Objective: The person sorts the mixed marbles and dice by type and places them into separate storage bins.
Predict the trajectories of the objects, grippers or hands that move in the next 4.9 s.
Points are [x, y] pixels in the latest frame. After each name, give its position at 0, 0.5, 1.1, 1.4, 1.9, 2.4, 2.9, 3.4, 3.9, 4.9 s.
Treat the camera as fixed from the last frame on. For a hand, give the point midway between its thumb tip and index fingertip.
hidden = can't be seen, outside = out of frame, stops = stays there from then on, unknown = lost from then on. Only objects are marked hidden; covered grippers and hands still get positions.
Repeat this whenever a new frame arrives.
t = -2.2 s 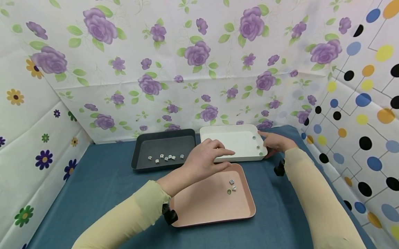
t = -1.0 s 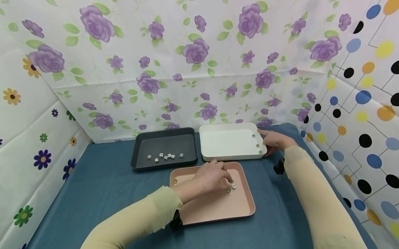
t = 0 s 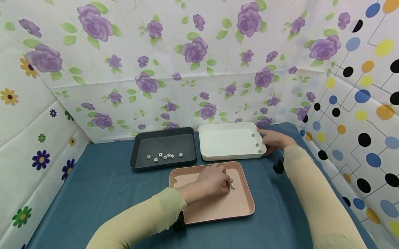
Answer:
green glass marble: hidden hidden [227, 176] [225, 166] [223, 152] [221, 147] [214, 137] [208, 132] [206, 134] [206, 147]
left hand: [226, 187] [225, 186] [224, 174] [221, 165] [220, 151] [218, 146] [211, 136] [205, 133] [204, 135] [204, 148]

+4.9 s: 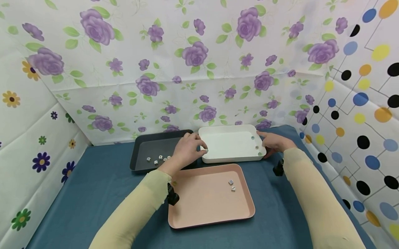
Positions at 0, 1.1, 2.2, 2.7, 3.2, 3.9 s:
green glass marble: [206, 149] hidden [259, 152] stops
left hand: [204, 150] [200, 146] [212, 154] [219, 158] [227, 168] [230, 181]

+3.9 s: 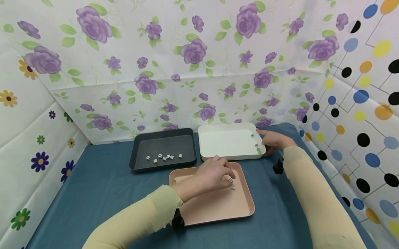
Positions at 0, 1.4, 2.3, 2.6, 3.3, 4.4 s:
white die: [233, 187] [233, 188] [232, 174] [227, 164] [220, 150] [180, 137]
left hand: [230, 180] [230, 187] [228, 173] [224, 164] [216, 151] [177, 139]

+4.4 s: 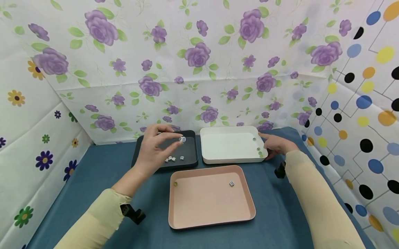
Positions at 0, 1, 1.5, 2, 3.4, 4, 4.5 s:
white die: [183, 139] [175, 135] [175, 137] [175, 142] [178, 152] stops
left hand: [179, 141] [173, 137] [173, 138] [174, 143] [176, 152] [176, 148] [178, 142]

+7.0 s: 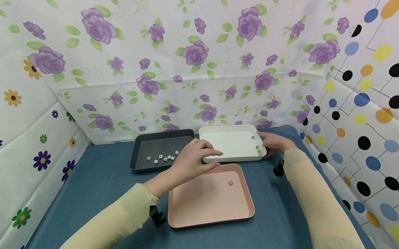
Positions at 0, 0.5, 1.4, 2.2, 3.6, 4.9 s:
white die: [231, 183] [231, 183] [231, 183] [231, 182] [230, 174] [222, 155]
left hand: [217, 159] [228, 163] [228, 165] [228, 180] [227, 173] [218, 155]

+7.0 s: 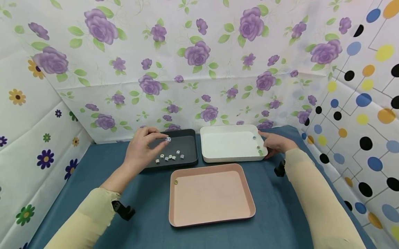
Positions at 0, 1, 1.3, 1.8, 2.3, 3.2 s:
white die: [168, 139] [157, 138] [156, 141] [156, 148] [156, 150] [156, 153]
left hand: [166, 141] [155, 140] [154, 142] [154, 149] [155, 151] [156, 143]

